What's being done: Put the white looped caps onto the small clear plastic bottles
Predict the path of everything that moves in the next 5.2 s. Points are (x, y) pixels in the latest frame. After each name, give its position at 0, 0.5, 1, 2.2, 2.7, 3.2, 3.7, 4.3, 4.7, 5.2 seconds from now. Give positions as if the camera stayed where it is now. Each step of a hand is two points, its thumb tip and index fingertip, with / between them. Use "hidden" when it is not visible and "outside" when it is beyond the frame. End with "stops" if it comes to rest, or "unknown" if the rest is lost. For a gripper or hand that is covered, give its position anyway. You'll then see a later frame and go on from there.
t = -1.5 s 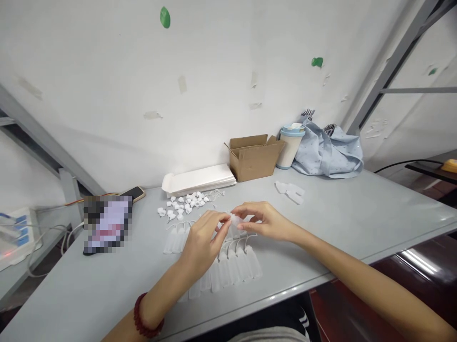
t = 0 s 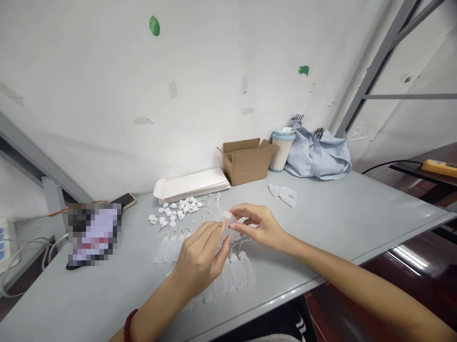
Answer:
small clear plastic bottle: (229, 220) (228, 227) (247, 250) (258, 266) stops
small clear plastic bottle: hidden hidden hidden hidden (281, 191) (282, 192) (253, 191) (230, 224) stops
white looped cap: (224, 215) (223, 215) (241, 235) (251, 252) stops
white looped cap: hidden hidden hidden (209, 197) (214, 199) (199, 208) (212, 214) (221, 221) (222, 218) (222, 224)
left hand: (225, 236)/(233, 224) (233, 236)/(232, 218) (247, 258)/(249, 236) (212, 199)/(211, 201) (214, 199)/(215, 202) (201, 210)/(201, 212) (211, 218)/(215, 220) (221, 225)/(227, 226) (223, 228)/(229, 220) (229, 230)/(229, 220)
right hand: (231, 226)/(228, 215) (230, 230)/(230, 222) (255, 188)/(245, 204) (282, 189)/(282, 184) (286, 190)/(279, 185) (289, 195)/(281, 190) (257, 198)/(252, 192) (238, 234)/(226, 219) (235, 227)/(226, 219) (235, 227)/(227, 218)

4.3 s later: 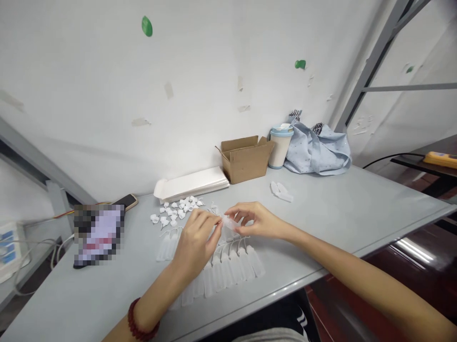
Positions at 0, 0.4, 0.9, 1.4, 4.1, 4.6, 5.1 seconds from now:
small clear plastic bottle: (229, 222) (229, 219) (228, 222) (230, 223) (265, 262) stops
white looped cap: (221, 219) (221, 216) (221, 222) (222, 223) (258, 249) stops
left hand: (219, 223)/(226, 225) (222, 226)/(228, 219) (227, 229)/(228, 219) (228, 223)/(230, 217) (244, 230)/(238, 219) (202, 200)/(205, 205) (199, 191)/(202, 186)

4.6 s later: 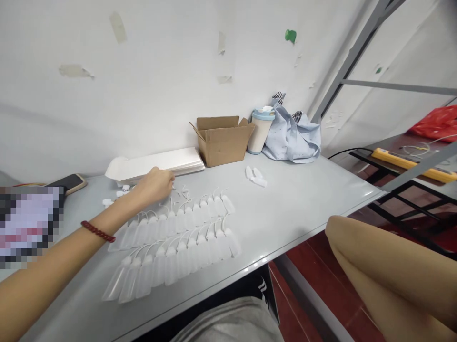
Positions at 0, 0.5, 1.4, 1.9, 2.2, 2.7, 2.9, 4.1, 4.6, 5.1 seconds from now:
small clear plastic bottle: (259, 181) (259, 181) (256, 184) (199, 214) (198, 215) (199, 217) (198, 218) (214, 197) (242, 236) hidden
white looped cap: hidden (165, 171) (165, 197) (188, 213) (187, 215) (190, 216) (191, 217) (210, 190) (237, 216) hidden
left hand: (169, 184)/(173, 189) (163, 173)/(169, 167) (166, 199)/(170, 199) (191, 213)/(195, 218) (190, 213)/(192, 217) (193, 218)/(195, 216) (193, 218)/(195, 216) (212, 215)/(221, 197) (244, 250)/(250, 230) (247, 252)/(242, 241)

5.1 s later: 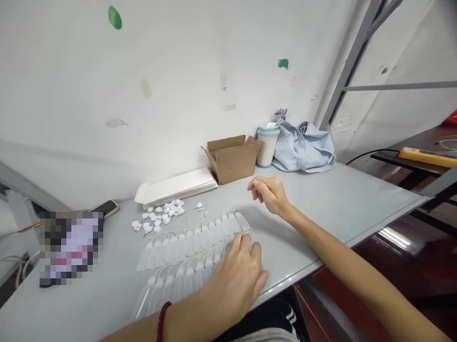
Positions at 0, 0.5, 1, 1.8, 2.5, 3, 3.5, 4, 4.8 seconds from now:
small clear plastic bottle: (267, 188) (267, 188) (267, 188) (267, 188) (267, 188) (267, 188) (270, 189) (265, 186) (213, 216)
white looped cap: hidden hidden hidden hidden hidden hidden hidden (197, 204) (203, 215)
left hand: (266, 272)/(260, 260) (175, 219)/(180, 221) (192, 219)/(194, 223) (195, 224)/(196, 230) unknown
right hand: (256, 181)/(251, 194) (261, 182)/(260, 186) (264, 183)/(264, 182) (262, 183)/(263, 181) (262, 179)/(264, 179) (267, 180)/(267, 178) (267, 185)/(268, 182) (267, 188)/(267, 184) (216, 224)/(212, 216)

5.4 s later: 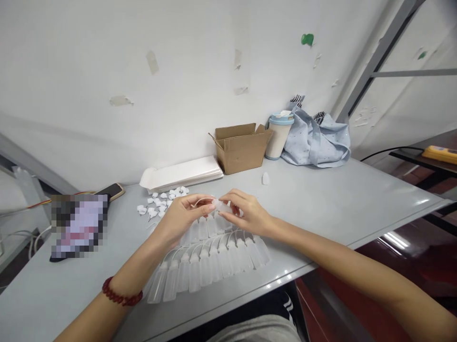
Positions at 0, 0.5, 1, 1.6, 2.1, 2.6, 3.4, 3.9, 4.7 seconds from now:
small clear plastic bottle: (222, 205) (220, 199) (242, 193) (272, 241) (272, 243) stops
small clear plastic bottle: (266, 179) (266, 179) (266, 179) (266, 179) (265, 177) (264, 178) (219, 191) (207, 206) (209, 209)
white looped cap: (214, 202) (216, 206) (241, 182) hidden hidden (265, 234) stops
white looped cap: hidden hidden hidden hidden hidden hidden (188, 194) (198, 208) (201, 208)
left hand: (216, 204)/(218, 199) (217, 208)/(216, 205) (241, 202)/(247, 187) (270, 247)/(277, 231) (276, 254)/(270, 247) (225, 206)/(230, 209) (193, 194)/(196, 193) (201, 206)/(201, 208) (209, 213)/(204, 206)
right hand: (222, 214)/(219, 203) (227, 211)/(219, 196) (244, 193)/(234, 184) (273, 173)/(267, 173) (261, 178)/(262, 172) (259, 181)/(258, 179) (215, 196)/(215, 185) (210, 211)/(206, 199) (211, 213)/(201, 205)

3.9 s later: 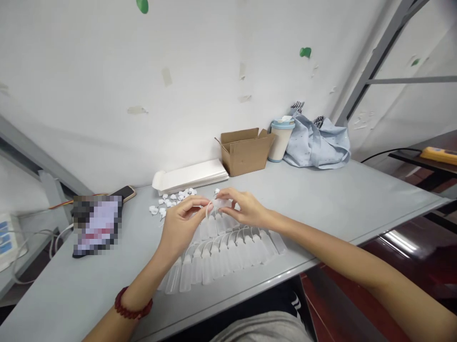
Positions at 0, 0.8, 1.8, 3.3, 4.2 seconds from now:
right hand: (220, 209)/(216, 198) (220, 211)/(211, 204) (224, 201)/(218, 196) (222, 210)/(218, 202) (223, 205)/(220, 208)

